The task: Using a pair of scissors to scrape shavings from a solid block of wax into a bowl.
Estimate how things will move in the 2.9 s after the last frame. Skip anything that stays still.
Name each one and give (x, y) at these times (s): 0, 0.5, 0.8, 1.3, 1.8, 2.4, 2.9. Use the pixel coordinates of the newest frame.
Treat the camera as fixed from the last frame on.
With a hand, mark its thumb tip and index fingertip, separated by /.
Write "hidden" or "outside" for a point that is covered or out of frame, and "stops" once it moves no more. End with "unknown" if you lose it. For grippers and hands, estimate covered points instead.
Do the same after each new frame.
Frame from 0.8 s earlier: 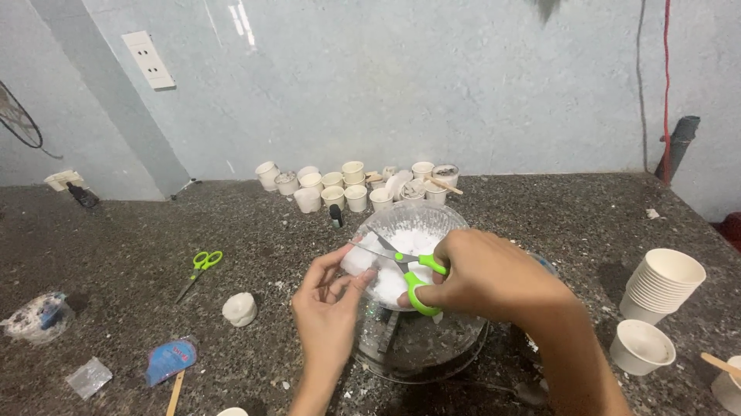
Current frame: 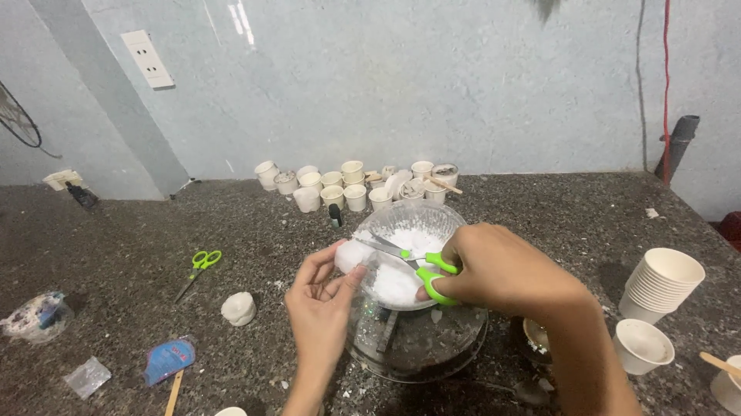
left hand: (363, 273)/(344, 247) (375, 277)/(361, 248) (373, 274)/(357, 248) (370, 280)/(355, 252) (373, 277)/(354, 254) stops

